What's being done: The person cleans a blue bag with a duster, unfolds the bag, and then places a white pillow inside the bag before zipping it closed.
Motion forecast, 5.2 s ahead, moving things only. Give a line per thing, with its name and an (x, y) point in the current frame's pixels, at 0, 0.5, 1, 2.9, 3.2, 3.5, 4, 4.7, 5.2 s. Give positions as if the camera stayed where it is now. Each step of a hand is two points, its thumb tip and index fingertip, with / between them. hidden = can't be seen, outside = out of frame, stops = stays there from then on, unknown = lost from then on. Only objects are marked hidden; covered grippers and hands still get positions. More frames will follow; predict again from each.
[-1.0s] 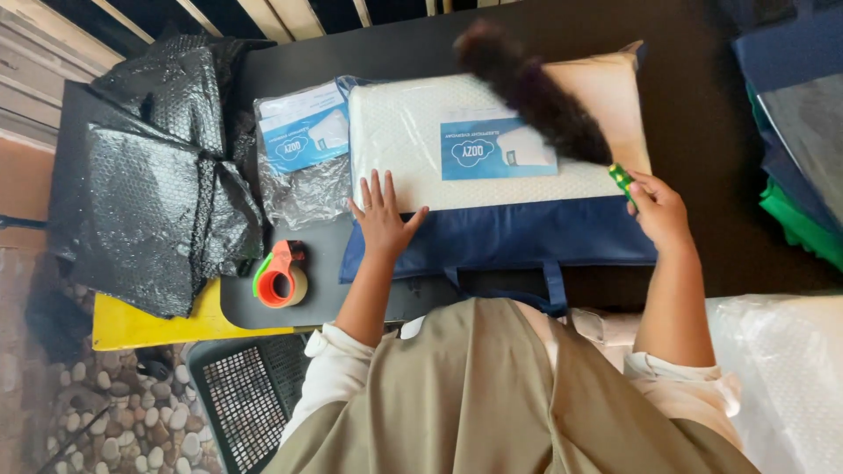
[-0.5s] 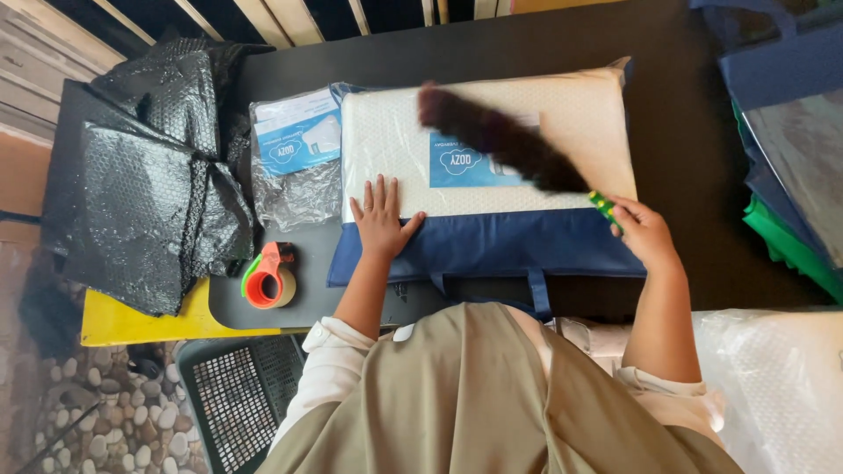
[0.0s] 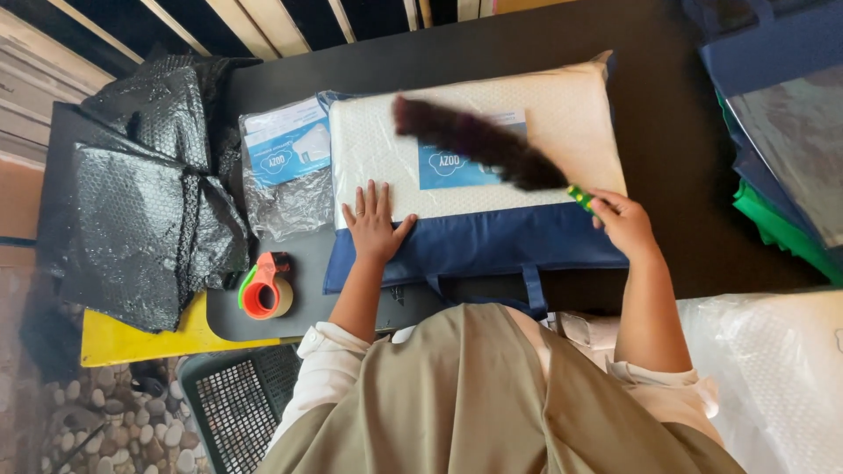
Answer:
feather duster with green handle: (493, 149) (537, 200) (539, 209) (677, 188) (677, 188) (677, 188) (732, 148) (456, 148) (432, 193)
blue bag containing a white pillow: (474, 178) (474, 178) (474, 178) (491, 193) (462, 132) (461, 136) (474, 154) (485, 154) (485, 154)
left hand: (415, 216)/(386, 185) (413, 216)/(385, 184) (413, 217)/(384, 185) (240, 254)/(282, 206) (342, 221)/(329, 223) (343, 224)/(332, 229) (341, 250)/(334, 256) (403, 224)/(351, 214) (398, 225)/(380, 247)
right hand: (593, 201)/(590, 191) (649, 247)/(639, 237) (653, 262)/(644, 250) (748, 215)/(753, 181) (591, 192)/(614, 179) (593, 195)/(610, 194) (676, 249)/(709, 238) (529, 169)/(517, 157) (500, 193)/(487, 183)

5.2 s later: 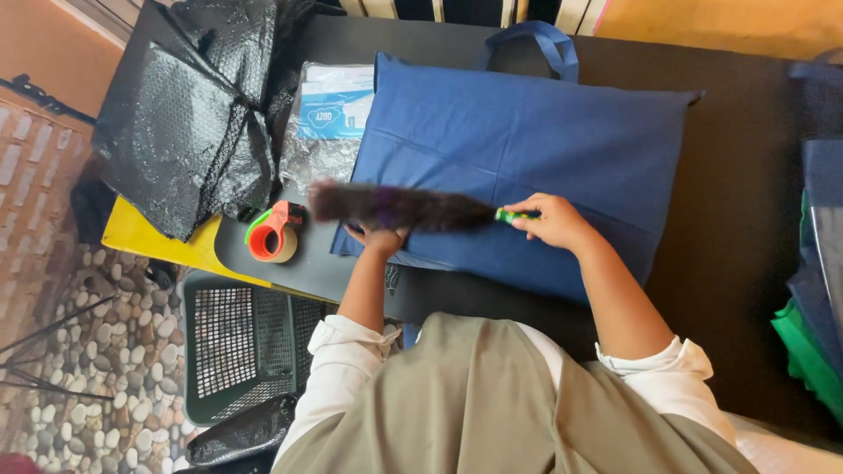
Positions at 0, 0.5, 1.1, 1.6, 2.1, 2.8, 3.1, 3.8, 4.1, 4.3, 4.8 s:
feather duster with green handle: (415, 211) (420, 229) (499, 233) (498, 238) (500, 202) (560, 258) (721, 173) (586, 193) (642, 190) (767, 226) (770, 254)
left hand: (409, 217)/(387, 231) (408, 226)/(378, 199) (402, 229)/(367, 194) (400, 224)/(364, 191) (409, 215)/(365, 190) (408, 215)/(365, 192) (408, 214)/(365, 191) (407, 213)/(364, 190) (407, 214)/(363, 191) (405, 214)/(363, 189) (371, 219)/(352, 216)
right hand: (515, 223)/(507, 208) (509, 233)/(502, 218) (593, 249)/(589, 234) (599, 264)/(595, 248) (599, 259)/(595, 240) (671, 299)/(660, 285) (733, 272)/(740, 259) (658, 300)/(653, 284) (692, 294)/(694, 282) (739, 318)/(749, 315) (620, 281)/(650, 273)

